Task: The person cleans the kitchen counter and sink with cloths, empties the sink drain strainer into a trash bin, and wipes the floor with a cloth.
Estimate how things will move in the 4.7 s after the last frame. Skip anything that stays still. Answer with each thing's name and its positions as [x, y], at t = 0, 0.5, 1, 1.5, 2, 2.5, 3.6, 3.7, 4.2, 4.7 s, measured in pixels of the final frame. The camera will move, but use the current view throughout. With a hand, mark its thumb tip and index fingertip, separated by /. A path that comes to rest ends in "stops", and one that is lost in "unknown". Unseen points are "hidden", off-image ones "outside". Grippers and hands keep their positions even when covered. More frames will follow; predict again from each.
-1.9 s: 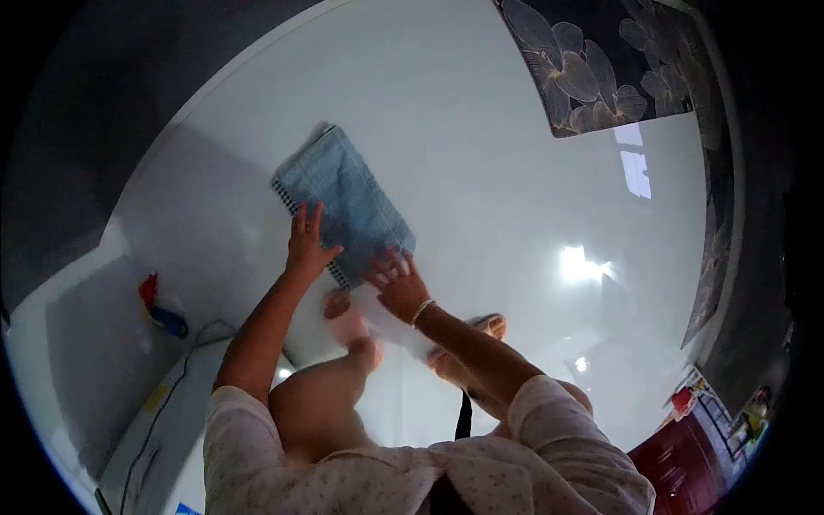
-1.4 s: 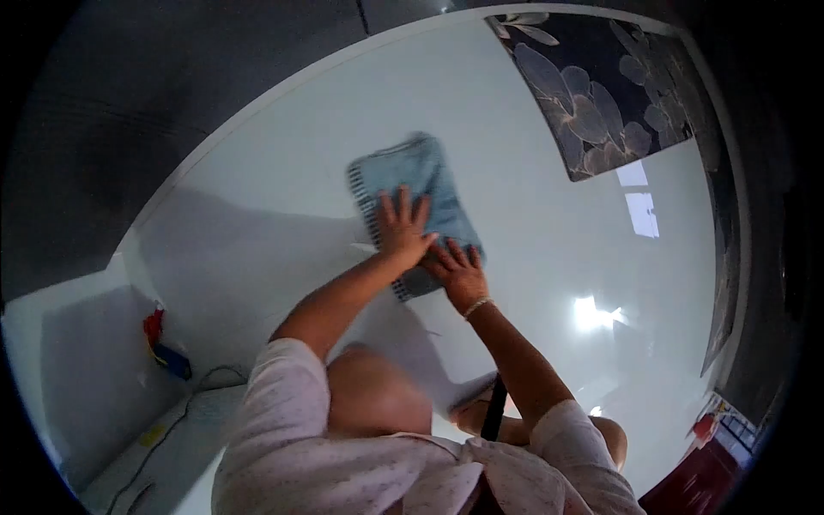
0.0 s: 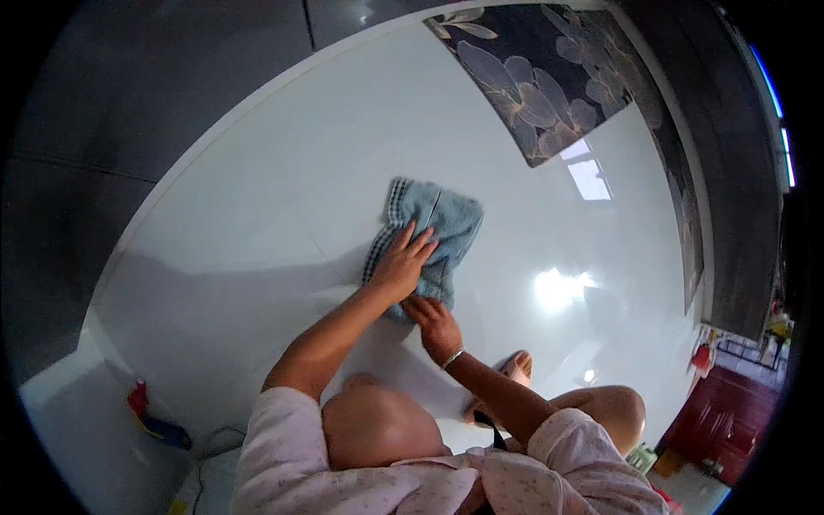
blue cloth with checkered trim: [426, 242] [364, 247] [529, 267] [559, 248] [562, 243] [562, 244] [556, 240] [557, 241] [571, 246] [602, 265]
left hand: [418, 261]/[435, 242] [374, 273]/[362, 243] [519, 309]/[524, 286] [540, 263]/[555, 229] [552, 376]/[548, 370] [554, 392]/[552, 387] [504, 405]/[503, 405] [501, 405]/[500, 405] [496, 411]/[493, 413] [525, 379]/[524, 380]
right hand: [422, 321]/[406, 303] [390, 307]/[373, 288] [545, 329]/[534, 295] [545, 283]/[551, 259] [554, 282]/[558, 258] [561, 299]/[556, 265] [546, 274]/[543, 257] [546, 273]/[543, 257] [564, 280]/[567, 256] [585, 292]/[595, 271]

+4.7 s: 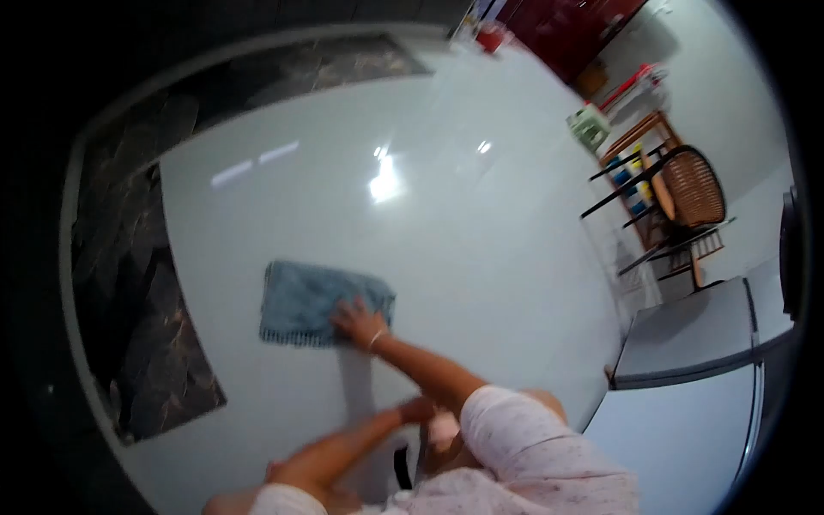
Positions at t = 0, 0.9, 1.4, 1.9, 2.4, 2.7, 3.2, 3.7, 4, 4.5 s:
blue cloth with checkered trim: [324, 304] [314, 279] [281, 385] [290, 301] [250, 341] [298, 271] [159, 341] [210, 279] [278, 229] [231, 330]
left hand: [436, 414]/[440, 406] [290, 281]/[304, 267] [250, 404]/[259, 386] [267, 300]/[280, 288] [232, 354]/[238, 336] [269, 299]/[266, 270] [195, 394]/[164, 381] [204, 393]/[164, 378] stops
right hand: [353, 334]/[330, 316] [351, 305]/[332, 294] [313, 411]/[290, 407] [327, 320]/[305, 313] [285, 355]/[266, 354] [335, 292]/[322, 272] [197, 378]/[167, 366] [250, 285]/[229, 278] [296, 240]/[278, 221] [271, 346]/[253, 344]

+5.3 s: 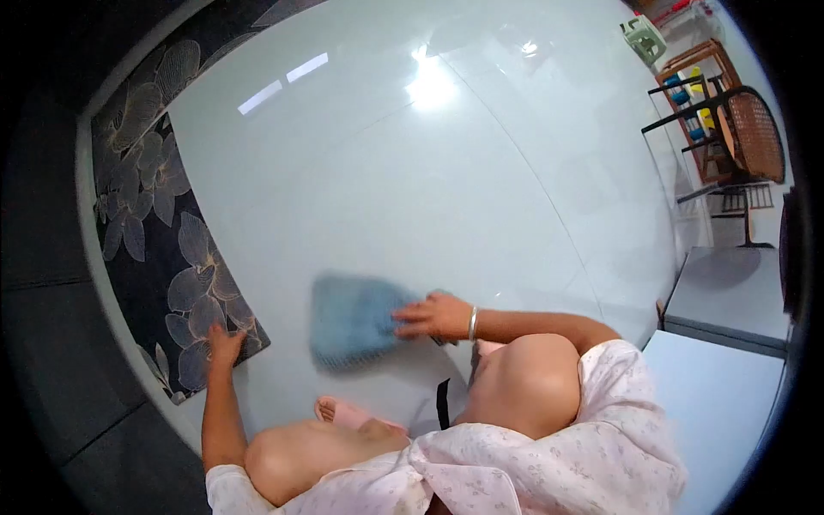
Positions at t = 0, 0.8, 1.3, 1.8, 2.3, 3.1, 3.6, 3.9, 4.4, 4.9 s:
blue cloth with checkered trim: [367, 319] [442, 210] [446, 211] [444, 210] [445, 211] [433, 203] [382, 282] [389, 238] [445, 203] [432, 198]
left hand: [243, 333]/[210, 320] [521, 431]/[540, 417] [513, 460]/[552, 423] [534, 451]/[571, 428] [540, 433]/[569, 387] [596, 370]/[606, 369] [420, 375]/[418, 368] [421, 362]/[422, 353] [404, 293]/[402, 274] [440, 296]/[438, 279]
right hand: [423, 327]/[399, 332] [471, 238]/[455, 225] [472, 238]/[456, 225] [472, 240]/[455, 225] [471, 240]/[454, 226] [479, 231]/[455, 218] [419, 324]/[395, 322] [429, 258]/[410, 253] [451, 239]/[432, 227] [473, 205]/[456, 197]

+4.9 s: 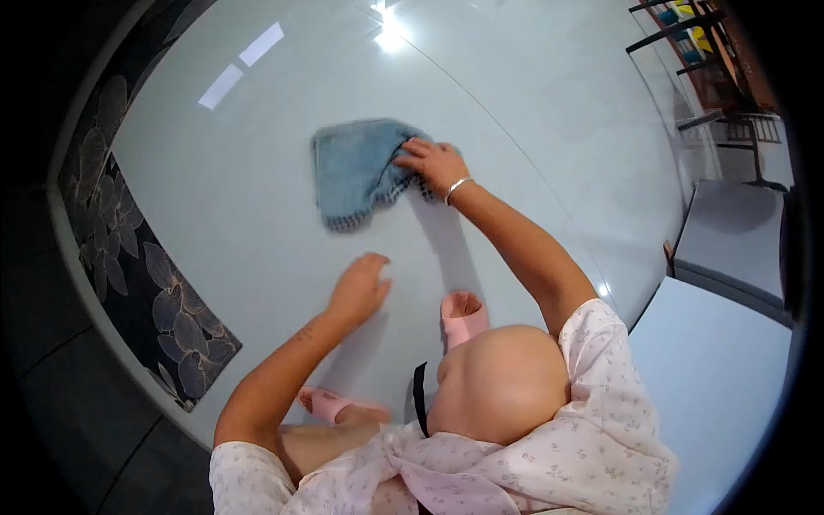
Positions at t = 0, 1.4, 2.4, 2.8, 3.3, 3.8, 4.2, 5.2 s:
blue cloth with checkered trim: [371, 169] [385, 127] [372, 203] [412, 64] [307, 167] [410, 147] [406, 166] [514, 234]
left hand: [388, 282]/[385, 262] [352, 176]/[371, 144] [350, 232]/[377, 221] [387, 71]/[409, 59] [278, 186]/[300, 167] [381, 165]/[407, 154] [372, 195]/[402, 180] [483, 225]/[509, 226]
right hand: [420, 167]/[399, 162] [441, 170]/[419, 137] [432, 228]/[409, 221] [459, 93]/[438, 65] [359, 174]/[340, 163] [465, 190]/[453, 167] [448, 190]/[443, 184] [548, 260]/[545, 245]

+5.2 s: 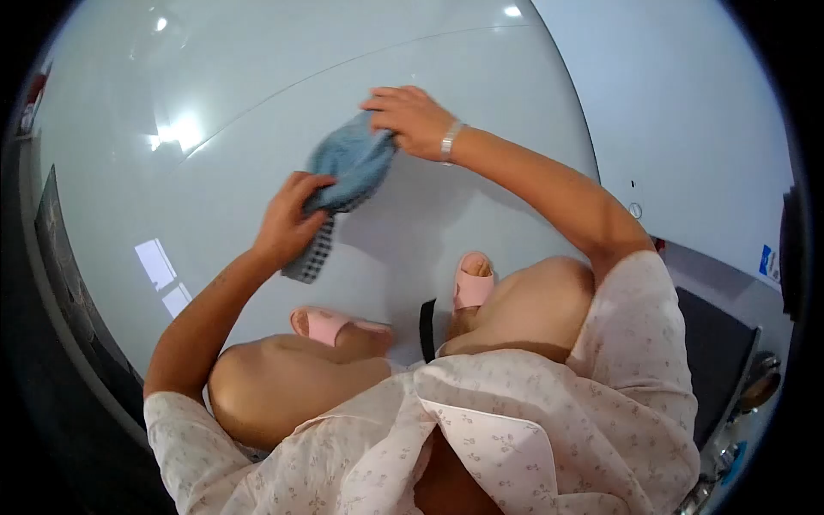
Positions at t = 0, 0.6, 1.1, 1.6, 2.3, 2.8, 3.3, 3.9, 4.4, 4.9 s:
blue cloth with checkered trim: [345, 173] [490, 189] [454, 169] [340, 99] [543, 211] [408, 115] [396, 145] [388, 144] [343, 150] [246, 160]
left hand: [319, 214]/[330, 182] [461, 253]/[483, 224] [434, 231]/[442, 220] [322, 174]/[333, 152] [511, 258]/[514, 253] [399, 185]/[412, 171] [385, 222]/[392, 198] [378, 235]/[383, 219] [326, 202]/[329, 192] [226, 192]/[225, 186]
right hand: [399, 130]/[377, 130] [511, 212]/[525, 175] [472, 186]/[465, 147] [360, 107]/[346, 90] [534, 208]/[560, 205] [399, 129]/[412, 95] [404, 159]/[403, 118] [393, 167]/[385, 113] [336, 147]/[340, 107] [248, 141]/[249, 93]

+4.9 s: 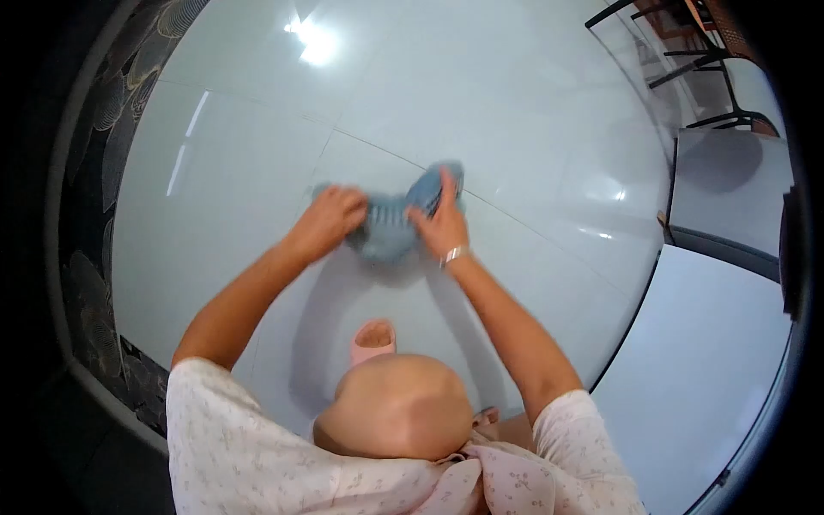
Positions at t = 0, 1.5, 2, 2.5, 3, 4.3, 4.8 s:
blue cloth with checkered trim: [393, 220] [458, 225] [476, 129] [446, 183] [479, 189] [542, 246] [530, 178]
left hand: [352, 222]/[357, 217] [416, 246]/[442, 232] [450, 133]/[473, 122] [406, 195]/[433, 179] [439, 208]/[467, 198] [501, 287]/[524, 273] [515, 235]/[533, 209]
right hand: [409, 210]/[445, 171] [471, 269]/[478, 231] [495, 171]/[502, 145] [469, 215]/[467, 187] [511, 231]/[504, 201] [529, 247]/[561, 234] [528, 172]/[518, 154]

